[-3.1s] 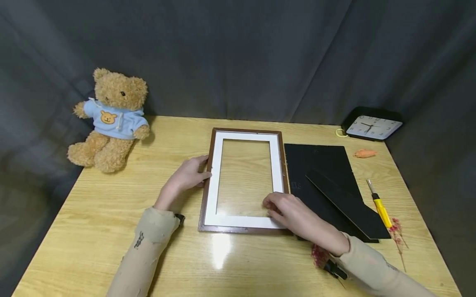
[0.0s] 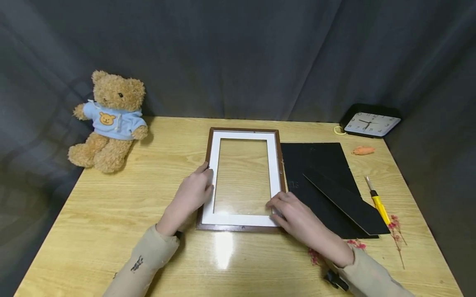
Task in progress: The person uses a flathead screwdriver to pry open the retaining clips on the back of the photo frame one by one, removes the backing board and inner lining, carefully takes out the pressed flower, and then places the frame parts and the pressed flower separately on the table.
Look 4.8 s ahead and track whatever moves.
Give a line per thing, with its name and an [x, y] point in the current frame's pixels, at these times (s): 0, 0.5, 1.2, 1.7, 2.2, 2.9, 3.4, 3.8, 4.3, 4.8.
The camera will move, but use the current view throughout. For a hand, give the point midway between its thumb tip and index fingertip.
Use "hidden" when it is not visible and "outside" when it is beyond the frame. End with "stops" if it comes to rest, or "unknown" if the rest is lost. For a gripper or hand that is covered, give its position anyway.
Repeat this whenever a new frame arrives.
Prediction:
white rectangular mat board: [242, 176] [242, 176] [242, 175] [239, 173] [233, 178] [235, 179] [228, 175] [206, 168] [166, 169] [158, 185]
left hand: [211, 183] [204, 178] [204, 177] [204, 177] [208, 181] [202, 174] [195, 177] [170, 170] [126, 173] [121, 190]
right hand: [272, 213] [261, 221] [260, 223] [259, 222] [261, 212] [270, 195] [284, 188] stops

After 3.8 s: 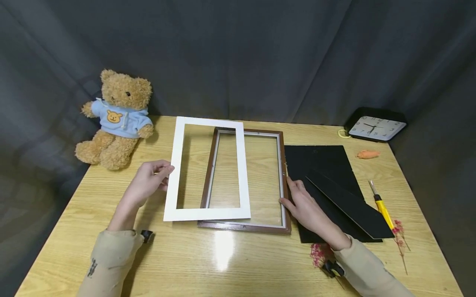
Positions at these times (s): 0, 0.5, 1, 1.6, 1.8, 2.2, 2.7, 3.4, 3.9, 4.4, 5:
white rectangular mat board: [210, 167] [170, 168] [162, 184] [160, 189] stops
left hand: [175, 169] [131, 171] [126, 187] [125, 194] [125, 192] [125, 192] [146, 177] [209, 174] [210, 181] [210, 173] [210, 170]

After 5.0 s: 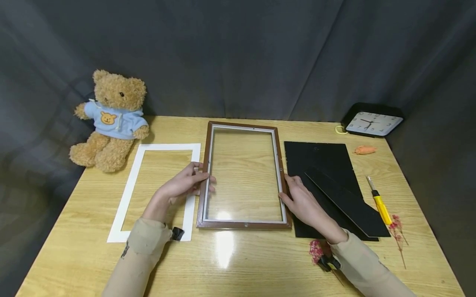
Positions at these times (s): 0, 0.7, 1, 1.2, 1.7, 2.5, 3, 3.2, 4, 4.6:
right hand: [287, 184] [286, 184] [285, 184] [285, 184] [285, 184] [276, 191] [265, 210] [266, 212] [262, 213] [264, 210]

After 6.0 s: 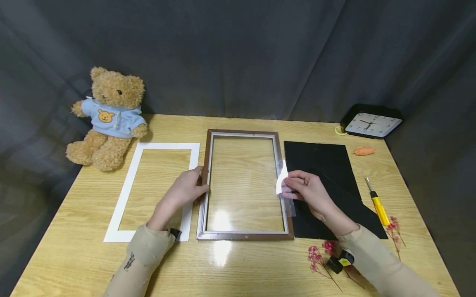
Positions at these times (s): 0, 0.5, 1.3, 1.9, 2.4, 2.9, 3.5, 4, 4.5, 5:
white rectangular mat board: [155, 189] [155, 189] [155, 189] [155, 189] [155, 189] [155, 189] [147, 200] [144, 202] [137, 209] [130, 210]
brown wooden photo frame: [244, 183] [243, 191] [237, 208] [237, 224] [239, 229] [241, 231] stops
clear plastic sheet: [247, 174] [265, 150] [256, 121] [245, 113] [241, 119] [241, 124] [240, 130] [239, 133] [238, 133] [235, 137]
left hand: [205, 176] [205, 186] [197, 211] [195, 224] [198, 230] [199, 232] [200, 230] [177, 211] [173, 218] [170, 220]
right hand: [289, 181] [302, 157] [298, 102] [281, 86] [270, 87] [267, 92] [262, 99] [261, 103] [261, 103] [257, 108]

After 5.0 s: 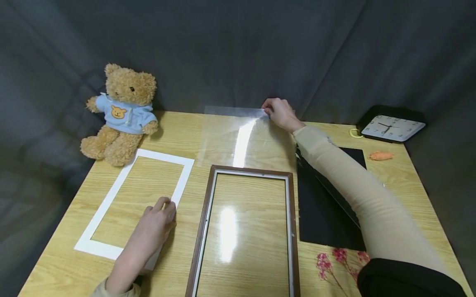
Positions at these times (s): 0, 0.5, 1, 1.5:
brown wooden photo frame: [247, 235] [247, 235] [245, 241] [246, 245]
left hand: [177, 218] [208, 217] [204, 224] [204, 227]
right hand: [268, 108] [266, 109] [265, 118] [262, 122]

